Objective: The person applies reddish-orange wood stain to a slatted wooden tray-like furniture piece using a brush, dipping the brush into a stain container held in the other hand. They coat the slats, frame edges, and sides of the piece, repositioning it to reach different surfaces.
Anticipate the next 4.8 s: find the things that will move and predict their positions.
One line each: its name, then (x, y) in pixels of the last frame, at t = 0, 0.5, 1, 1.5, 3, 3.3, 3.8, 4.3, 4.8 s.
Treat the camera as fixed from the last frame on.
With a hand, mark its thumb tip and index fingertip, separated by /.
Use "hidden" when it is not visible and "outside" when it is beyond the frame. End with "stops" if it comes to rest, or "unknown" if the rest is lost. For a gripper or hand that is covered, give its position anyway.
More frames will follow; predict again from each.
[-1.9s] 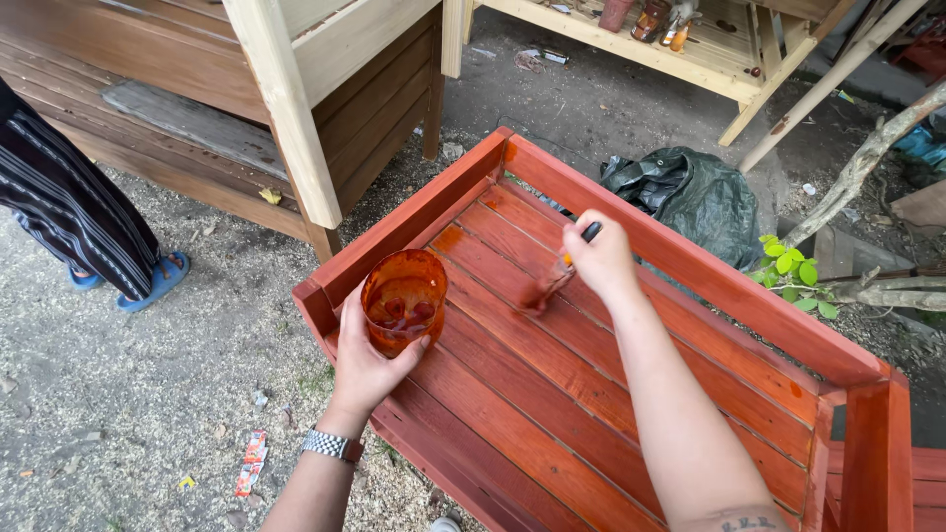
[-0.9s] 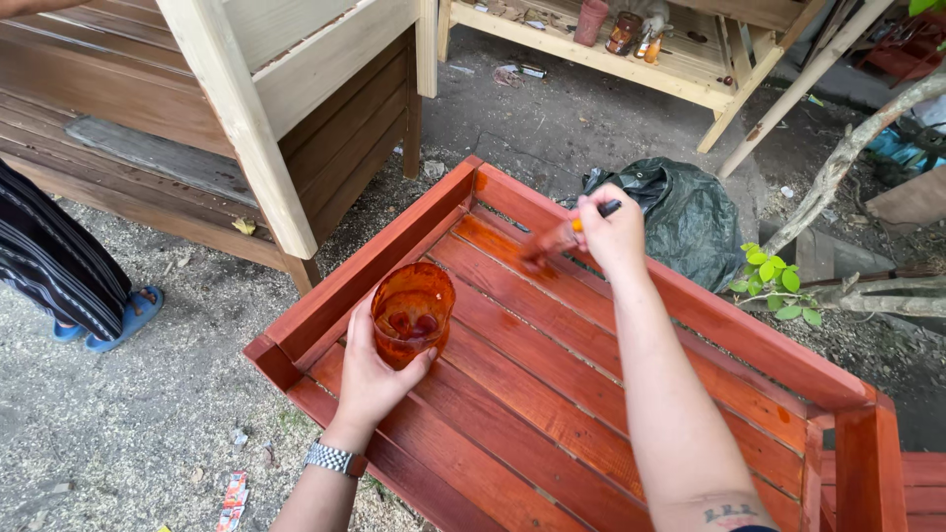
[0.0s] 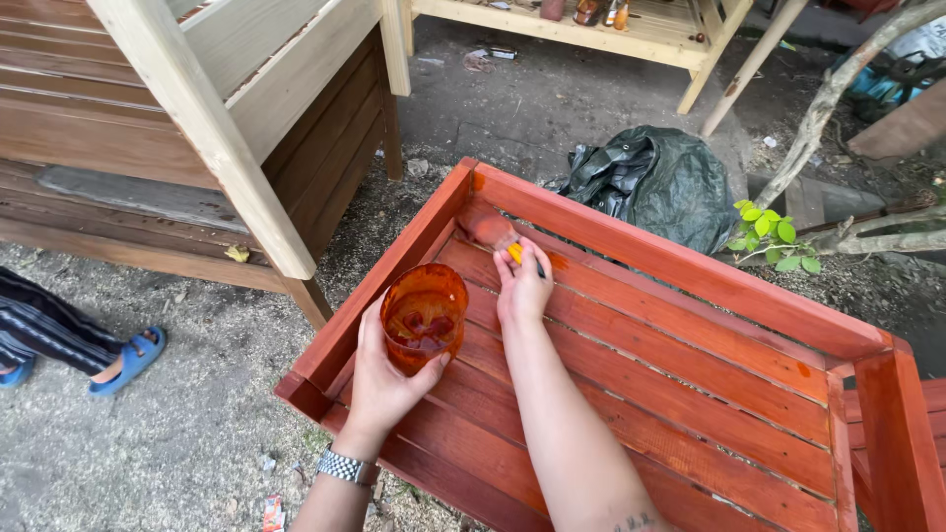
orange-stained plastic cup: (423, 316) (432, 319) (444, 317) (441, 311) (438, 308) (435, 308) (434, 304) (432, 299) (440, 301)
paintbrush with yellow and black handle: (504, 244) (506, 247) (498, 267) (480, 245) (469, 243) (470, 248) (464, 241) (488, 241) (495, 241)
left hand: (443, 356)/(399, 291) (447, 359)/(411, 286) (457, 356)/(421, 286) (458, 351)/(416, 279) (456, 344)/(412, 281) (454, 344)/(411, 280) (452, 339)/(412, 278) (450, 334)/(410, 274) (457, 339)/(401, 272)
right hand: (528, 249)/(523, 242) (529, 258)/(527, 250) (528, 286)/(523, 273) (492, 248)/(491, 240) (469, 250)/(477, 237) (476, 245)/(476, 238) (465, 250)/(476, 232) (493, 239)/(498, 227) (507, 246)/(510, 230)

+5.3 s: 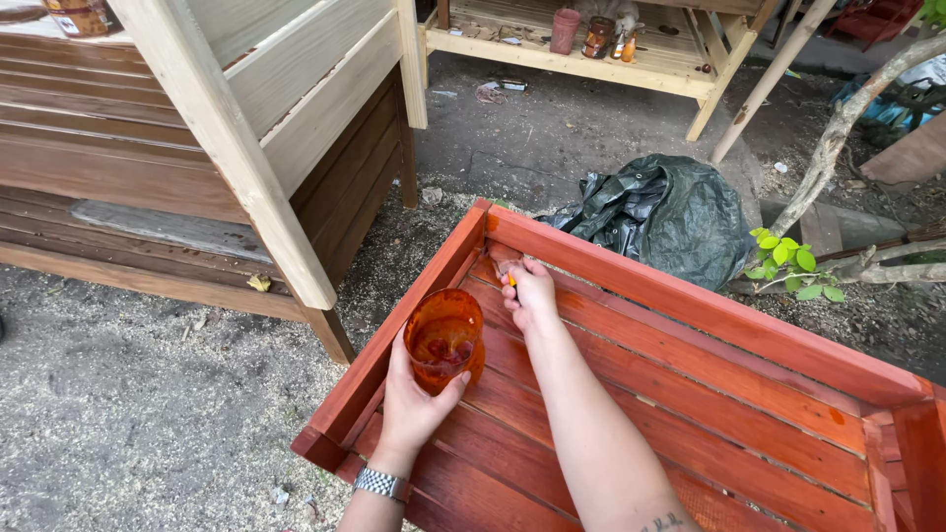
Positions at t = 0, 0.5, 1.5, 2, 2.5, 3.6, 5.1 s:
orange-stained plastic cup: (443, 338) (447, 343) (455, 347) (454, 340) (456, 339) (459, 336) (605, 360)
paintbrush with yellow and black handle: (507, 269) (501, 267) (511, 264) (535, 276) (541, 289) (524, 266) (820, 398)
left hand: (465, 374)/(422, 315) (468, 379)/(425, 316) (475, 384)/(432, 317) (474, 377)/(434, 313) (474, 377)/(434, 313) (478, 376)/(444, 311) (610, 400)/(590, 332)
right hand: (518, 269)/(518, 263) (504, 260)/(509, 257) (513, 266)/(513, 267) (539, 278)/(539, 275) (546, 293)/(543, 294) (530, 276)/(524, 262) (823, 411)/(821, 409)

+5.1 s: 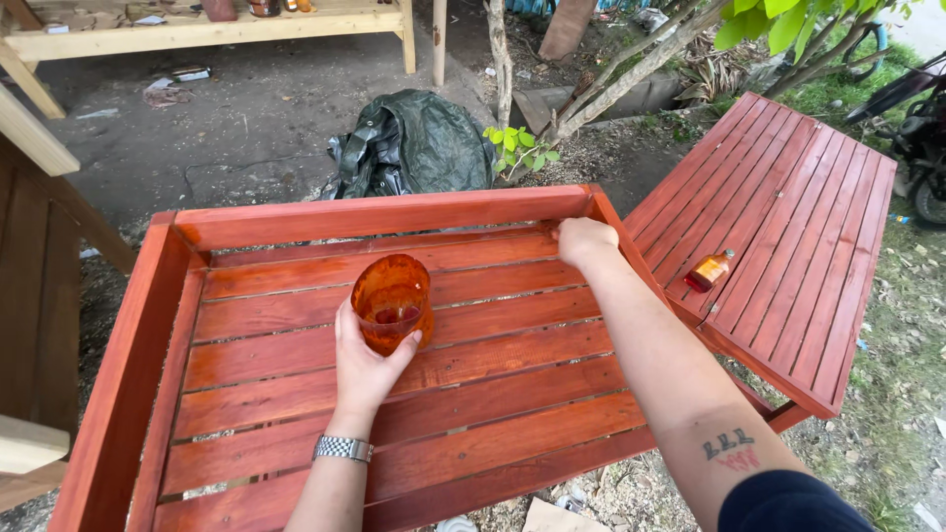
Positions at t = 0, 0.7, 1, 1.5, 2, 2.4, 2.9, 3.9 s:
orange-stained plastic cup: (392, 303) (319, 322) (299, 324) (363, 304) (364, 301) (376, 294) (367, 291) (374, 296)
paintbrush with yellow and black handle: (563, 233) (373, 251) (404, 251) (498, 235) (500, 237) (480, 243) (480, 283) (530, 255)
left hand: (415, 334)/(366, 287) (350, 349)/(294, 309) (333, 353)/(273, 315) (387, 335)/(333, 290) (389, 334)/(333, 287) (399, 328)/(346, 280) (393, 323)/(343, 277) (398, 329)/(351, 282)
right hand: (568, 241)/(568, 240) (387, 274)/(387, 276) (415, 262)/(411, 265) (493, 242)/(507, 242) (506, 240)/(505, 236) (499, 249)/(492, 249) (501, 277)/(487, 270) (536, 251)/(531, 237)

